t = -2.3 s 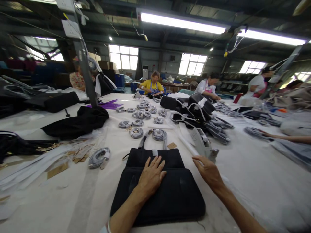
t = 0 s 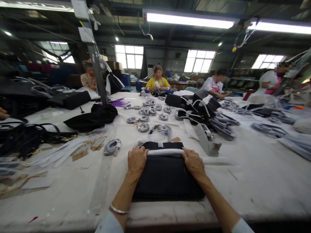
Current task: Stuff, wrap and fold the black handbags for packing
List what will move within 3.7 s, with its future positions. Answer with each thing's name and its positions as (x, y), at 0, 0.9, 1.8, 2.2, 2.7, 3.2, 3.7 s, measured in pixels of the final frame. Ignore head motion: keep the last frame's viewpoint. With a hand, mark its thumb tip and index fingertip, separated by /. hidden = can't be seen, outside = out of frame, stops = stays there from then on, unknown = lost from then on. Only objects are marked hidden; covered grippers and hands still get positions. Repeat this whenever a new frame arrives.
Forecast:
white padding roll: (165, 152) (169, 151) (174, 150) stops
left hand: (146, 150)/(144, 152) (150, 153)/(150, 149) stops

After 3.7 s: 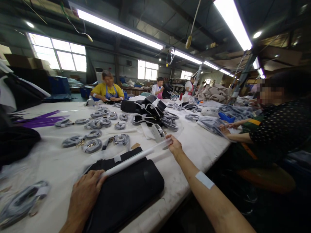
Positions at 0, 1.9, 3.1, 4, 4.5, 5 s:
white padding roll: (131, 161) (131, 161) (130, 163) (131, 163) (130, 165) (122, 168)
right hand: (172, 133)/(169, 133) (161, 143)/(159, 144) (161, 149)/(159, 150) (151, 153)/(153, 155) (151, 154)/(154, 157) (137, 159)/(136, 160)

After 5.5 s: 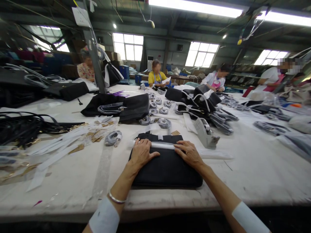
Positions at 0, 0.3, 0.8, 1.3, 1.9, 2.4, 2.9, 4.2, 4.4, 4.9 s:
left hand: (159, 154)/(151, 147) (158, 154)/(149, 149) (154, 147)/(146, 147) (154, 148)/(146, 149) (153, 148)/(144, 151) (154, 149)/(150, 148) (155, 149)/(148, 146) (126, 170)/(142, 155) (126, 173)/(142, 155) (137, 158)/(138, 155)
right hand: (176, 149)/(173, 146) (176, 152)/(174, 148) (177, 150)/(180, 151) (178, 149)/(182, 153) (178, 149)/(181, 152) (157, 149)/(163, 153) (155, 151)/(163, 153) (204, 184)/(185, 159) (201, 189)/(185, 160) (195, 163)/(190, 160)

